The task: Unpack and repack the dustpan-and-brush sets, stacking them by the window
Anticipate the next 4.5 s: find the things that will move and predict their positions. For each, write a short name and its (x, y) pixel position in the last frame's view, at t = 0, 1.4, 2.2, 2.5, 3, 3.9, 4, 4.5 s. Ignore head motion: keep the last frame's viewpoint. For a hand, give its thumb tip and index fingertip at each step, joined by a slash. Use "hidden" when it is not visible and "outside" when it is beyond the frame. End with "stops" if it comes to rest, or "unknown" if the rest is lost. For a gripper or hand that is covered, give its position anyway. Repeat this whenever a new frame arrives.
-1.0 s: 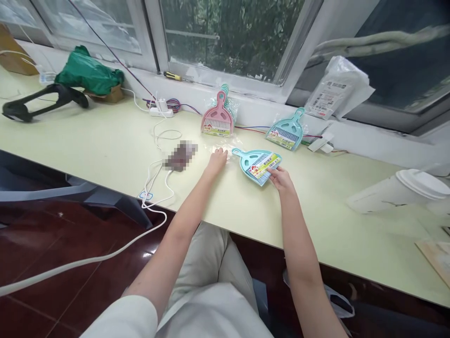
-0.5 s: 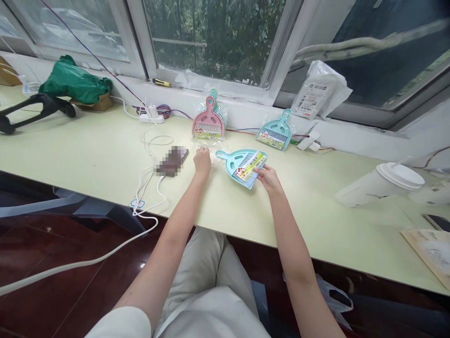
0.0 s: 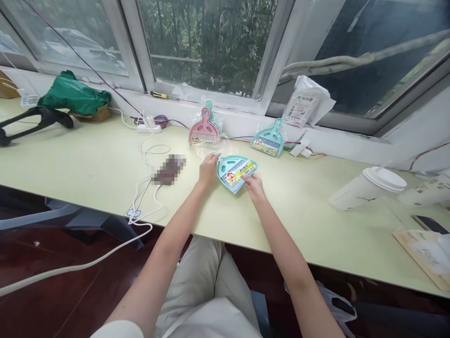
teal dustpan-and-brush set: (235, 172) (247, 161) (251, 157) (250, 158) (254, 158) (242, 158) (242, 157) (229, 156)
clear plastic bag: (212, 153) (243, 154) (248, 153) (247, 154) (252, 155) (242, 160) (242, 161) (230, 159)
left hand: (216, 160)/(221, 155) (240, 171)/(237, 159) (245, 170)/(238, 160) (236, 165)/(233, 160) (245, 168)/(241, 161) (234, 166)/(232, 162) (233, 165)/(231, 161) (221, 161)/(218, 158)
right hand: (242, 175)/(245, 171) (250, 170)/(256, 165) (254, 167)/(257, 164) (252, 167)/(255, 164) (256, 166)/(259, 164) (252, 164)/(247, 171) (251, 166)/(246, 173) (254, 174)/(250, 167)

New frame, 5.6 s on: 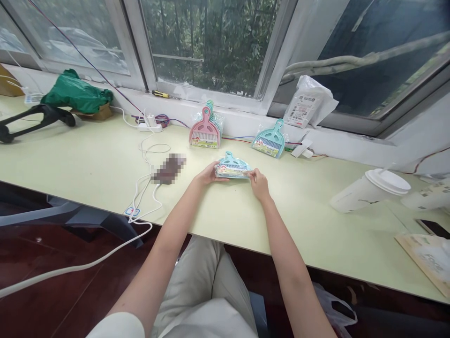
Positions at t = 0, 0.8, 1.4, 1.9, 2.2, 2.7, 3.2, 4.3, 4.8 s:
teal dustpan-and-brush set: (232, 167) (241, 167) (250, 166) (250, 162) (230, 152) (203, 137) (201, 133) stops
clear plastic bag: (232, 168) (240, 168) (249, 166) (250, 162) (231, 152) (204, 137) (201, 134) hidden hidden
teal dustpan: (270, 141) (270, 141) (270, 141) (270, 141) (270, 141) (270, 141) (270, 141) (244, 158) (239, 162)
small teal brush with blue bristles: (269, 142) (269, 142) (269, 142) (269, 142) (269, 142) (269, 142) (269, 142) (244, 158) (239, 162)
yellow printed label card: (266, 148) (266, 148) (266, 148) (266, 148) (266, 148) (266, 148) (266, 148) (243, 166) (239, 171)
clear plastic bag: (271, 139) (271, 139) (271, 139) (271, 139) (271, 139) (271, 139) (271, 139) (244, 156) (238, 161)
left hand: (223, 163)/(227, 166) (234, 172)/(231, 161) (238, 176)/(240, 172) (232, 171)/(227, 152) (214, 160)/(217, 150) (189, 147)/(189, 139) (192, 140)/(186, 130) (234, 156)/(234, 156) (232, 164)/(230, 162)
right hand: (250, 174)/(248, 176) (253, 173)/(261, 165) (261, 171)/(267, 167) (262, 171)/(269, 169) (242, 163)/(251, 155) (215, 147)/(218, 135) (211, 141)/(218, 129) (254, 166)/(257, 163) (242, 175)/(241, 182)

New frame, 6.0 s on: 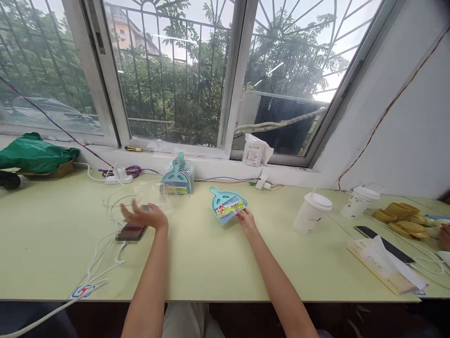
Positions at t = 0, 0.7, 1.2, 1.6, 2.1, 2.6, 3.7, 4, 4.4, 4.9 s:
teal dustpan: (227, 205) (211, 208) (226, 211) (224, 216) (213, 217) (218, 217) (235, 224) (235, 226) (229, 216) (208, 207)
small teal brush with blue bristles: (226, 204) (210, 208) (225, 215) (237, 219) (249, 223) (248, 224) (234, 225) (233, 228) (228, 216) (206, 207)
yellow printed label card: (231, 209) (260, 207) (277, 216) (277, 216) (277, 216) (277, 216) (277, 216) (277, 216) (277, 216) (242, 214)
clear plastic bag: (155, 195) (165, 212) stops
left hand: (152, 203)/(136, 200) (199, 201)/(199, 201) (218, 210)/(219, 204) (213, 207)/(216, 204) (197, 208)/(197, 206) (201, 215)/(201, 215) (216, 221)/(220, 223) (219, 217)/(220, 206) (220, 215)/(220, 208) (199, 202)/(199, 202)
right hand: (237, 210)/(239, 207) (251, 205)/(248, 210) (225, 213)/(226, 209) unknown

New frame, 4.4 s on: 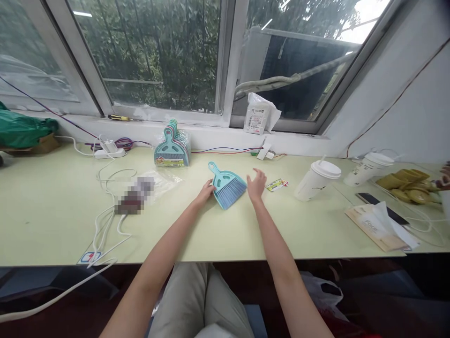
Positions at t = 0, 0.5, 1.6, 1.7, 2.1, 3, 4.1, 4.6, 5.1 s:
teal dustpan: (227, 187) (205, 179) (203, 176) (204, 176) (209, 177) (214, 178) (224, 177) (222, 180) (220, 185)
small teal brush with blue bristles: (226, 187) (204, 179) (202, 175) (203, 177) (208, 176) (211, 178) (222, 176) (220, 179) (218, 183)
yellow printed label card: (276, 185) (240, 184) (230, 185) (228, 189) (231, 187) (219, 183) (227, 182) (226, 184) (225, 188)
clear plastic bag: (160, 185) (160, 185) (160, 185) (160, 185) (160, 185) (160, 185) (157, 185) (179, 183) (189, 171)
left hand: (217, 186)/(218, 179) (195, 174)/(195, 174) (198, 176)/(195, 172) (199, 176)/(195, 172) (205, 178)/(202, 175) (215, 184)/(211, 179) (188, 180)/(184, 176) (191, 187)/(199, 180) (194, 178)/(198, 169)
right hand: (250, 177)/(254, 171) (244, 183)/(239, 182) (231, 188)/(228, 186) (231, 190)/(228, 186) (237, 182)/(236, 180) (219, 185)/(219, 181) (230, 184)/(234, 178) (231, 184)/(233, 180) (229, 187)/(230, 182)

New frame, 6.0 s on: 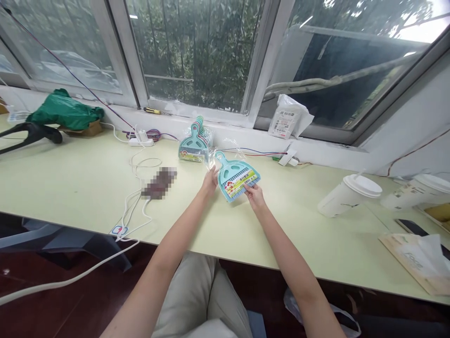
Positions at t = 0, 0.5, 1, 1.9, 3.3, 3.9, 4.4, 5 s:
teal dustpan: (236, 177) (241, 174) (242, 174) (243, 173) (243, 171) (243, 171) (234, 171) (230, 178)
small teal brush with blue bristles: (234, 174) (240, 172) (241, 172) (241, 171) (241, 169) (243, 169) (233, 170) (230, 176)
yellow printed label card: (239, 183) (243, 181) (245, 181) (243, 183) (244, 179) (244, 179) (235, 178) (230, 184)
clear plastic bag: (224, 161) (233, 165) (239, 168) (243, 172) (244, 175) (243, 174) (235, 175) (230, 179)
left hand: (218, 164)/(219, 164) (231, 176)/(230, 171) (238, 180)/(240, 176) (237, 183)/(237, 178) (236, 182)/(238, 179) (236, 182)/(236, 178) (225, 180)/(228, 176) (221, 183)/(224, 181)
right hand: (244, 184)/(246, 181) (246, 182)/(254, 180) (249, 181)/(258, 177) (258, 178)/(258, 179) (248, 181)/(249, 178) (249, 182)/(250, 179) (245, 184)/(242, 185) (247, 184)/(244, 185)

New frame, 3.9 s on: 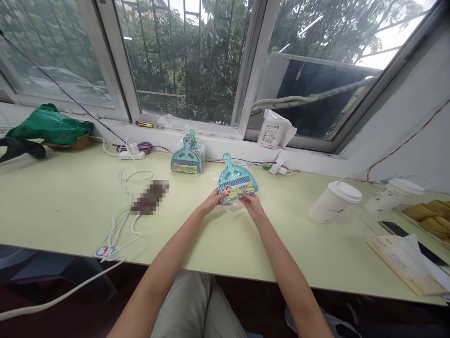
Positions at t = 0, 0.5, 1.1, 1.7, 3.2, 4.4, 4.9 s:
teal dustpan: (236, 181) (226, 182) (223, 189) (233, 188) (209, 177) (185, 162) (185, 161)
small teal brush with blue bristles: (235, 179) (226, 181) (223, 187) (233, 187) (209, 177) (185, 163) (185, 162)
yellow printed label card: (237, 190) (228, 188) (223, 195) (233, 195) (208, 186) (184, 171) (183, 170)
clear plastic bag: (236, 185) (227, 186) (223, 190) (233, 188) (209, 177) (185, 162) (185, 161)
left hand: (229, 193)/(229, 188) (218, 191)/(221, 187) (214, 195)/(218, 192) (226, 191)/(218, 179) (184, 186)/(188, 182) (168, 169)/(172, 168) (174, 173)/(172, 161)
right hand: (242, 192)/(243, 189) (238, 194)/(235, 195) (240, 194)/(237, 195) (245, 195)/(245, 189) (220, 186)/(225, 180) (197, 171)/(203, 163) (196, 171)/(203, 163)

